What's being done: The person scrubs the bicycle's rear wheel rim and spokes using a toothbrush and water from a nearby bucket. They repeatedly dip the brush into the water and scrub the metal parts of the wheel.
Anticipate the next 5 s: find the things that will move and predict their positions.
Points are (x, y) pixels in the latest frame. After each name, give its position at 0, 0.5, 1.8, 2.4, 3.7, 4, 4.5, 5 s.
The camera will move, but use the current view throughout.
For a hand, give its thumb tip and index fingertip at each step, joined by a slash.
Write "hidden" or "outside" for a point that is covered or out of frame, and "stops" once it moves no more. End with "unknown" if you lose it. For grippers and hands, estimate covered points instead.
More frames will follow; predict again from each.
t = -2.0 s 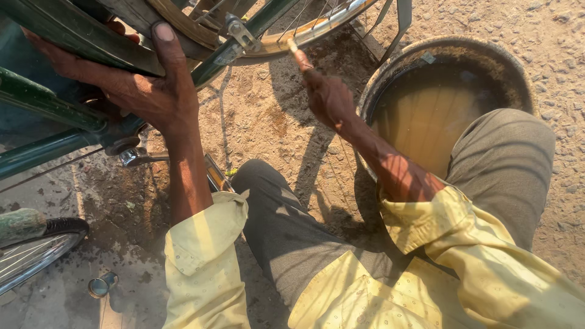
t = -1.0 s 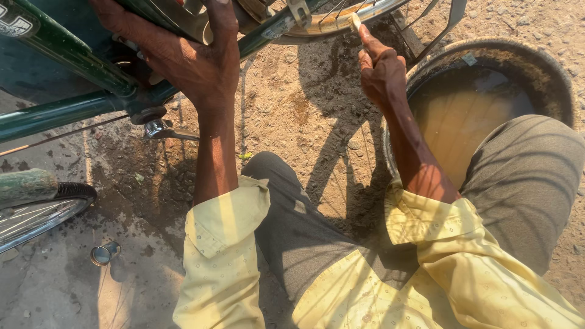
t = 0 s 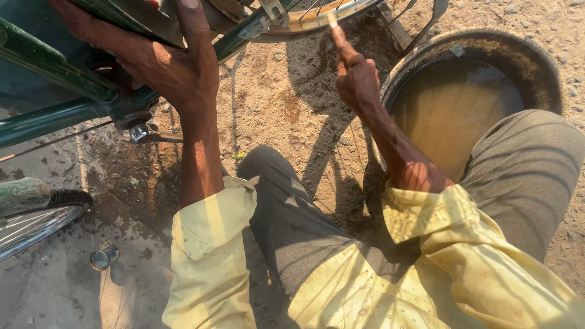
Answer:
white and green toothbrush: (337, 33) (321, 36) (357, 21) (347, 16) (333, 34) (337, 21) (337, 22) (333, 28)
left hand: (188, 17)/(70, 7) (184, 15)/(67, 10) (191, 18)/outside (192, 26)/(75, 13) (192, 14)/outside (187, 22)/(59, 10) (190, 17)/(64, 9) (189, 13)/(59, 1)
right hand: (341, 56)/(334, 59) (334, 58)/(328, 48) (356, 44)/(352, 33) (356, 48)/(351, 28) (344, 49)/(337, 35) (344, 48)/(336, 34) (339, 53)/(336, 53) (337, 47)/(331, 39)

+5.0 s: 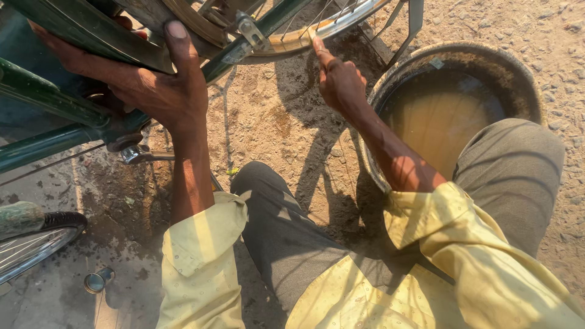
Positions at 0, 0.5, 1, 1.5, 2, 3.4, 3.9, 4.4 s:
white and green toothbrush: (317, 45) (303, 51) (307, 59) (346, 37) (330, 87) (298, 133) (258, 114) (334, 106)
left hand: (172, 42)/(50, 40) (170, 45)/(55, 44) (173, 49)/(57, 44) (175, 48)/(66, 52) (163, 55)/(64, 47) unknown
right hand: (322, 62)/(316, 55) (321, 75)/(317, 67) (326, 75)/(319, 63) (338, 68)/(332, 51) (325, 109)/(311, 98) (308, 142)/(306, 144) (268, 119)/(272, 123) (331, 104)/(332, 110)

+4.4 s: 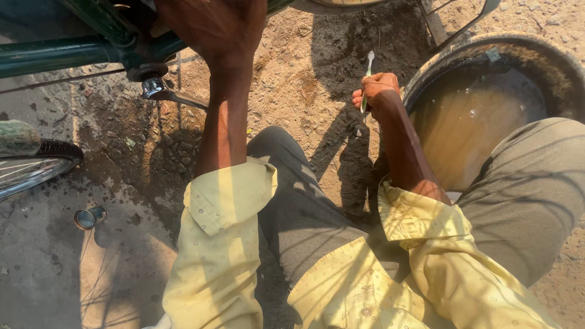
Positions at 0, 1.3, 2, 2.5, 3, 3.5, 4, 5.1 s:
white and green toothbrush: (367, 80) (403, 7) (390, 3) (369, 13) (388, 5) (374, 8) (369, 1) outside
right hand: (365, 77)/(365, 84) (412, 37)/(402, 41) (389, 12)/outside (380, 38)/(378, 20) (387, 24)/(386, 7) (387, 22)/(385, 4) (377, 24)/(377, 11) (375, 24)/outside

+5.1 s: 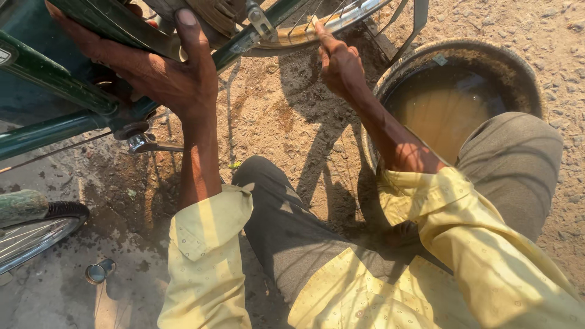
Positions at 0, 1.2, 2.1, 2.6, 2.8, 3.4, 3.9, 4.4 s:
white and green toothbrush: (321, 32) (324, 28) (322, 45) (316, 56) (333, 44) (322, 40) (312, 48) (329, 40)
left hand: (182, 32)/(73, 28) (183, 33)/(70, 26) (180, 32)/(76, 29) (176, 37)/(74, 33) (178, 34)/(72, 32) (191, 37)/(84, 26) (186, 38)/(92, 24) (178, 39)/(92, 34)
right hand: (326, 56)/(319, 36) (333, 55)/(328, 51) (328, 54)/(325, 40) (321, 72)/(322, 57) (337, 66)/(338, 57) (337, 67)/(331, 63) (331, 61)/(326, 63) (335, 59)/(328, 45)

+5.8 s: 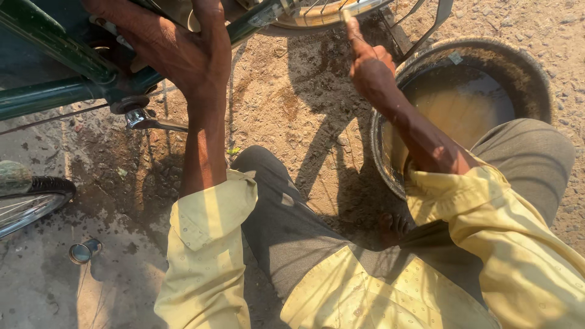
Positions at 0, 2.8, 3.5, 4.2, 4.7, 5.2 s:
white and green toothbrush: (351, 27) (354, 54) (330, 40) (330, 32) (326, 37) (346, 61)
right hand: (355, 54)/(351, 30) (359, 58)/(358, 47) (346, 57)/(343, 51) (339, 47)/(333, 49) (334, 55)/(329, 67) (354, 70)/(348, 55)

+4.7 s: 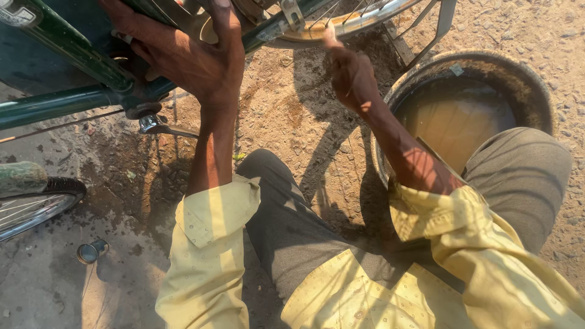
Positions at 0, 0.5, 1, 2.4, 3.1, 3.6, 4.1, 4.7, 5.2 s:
white and green toothbrush: (331, 42) (350, 67) (344, 32) (364, 31) (325, 39) (321, 43) (369, 30) (360, 34) (312, 46)
left hand: (222, 27)/(112, 0) (219, 21)/(112, 4) (218, 15)/outside (214, 18)/(106, 3) (206, 10)/outside (208, 11)/outside (217, 24)/outside (215, 30)/(115, 5) (213, 29)/(113, 4)
right hand: (338, 60)/(332, 72) (358, 75)/(352, 60) (348, 52)/(341, 45) (357, 57)/(351, 49) (340, 63)/(334, 47) (342, 63)/(335, 50) (359, 65)/(350, 48) (351, 59)/(344, 46) (338, 72)/(332, 58)

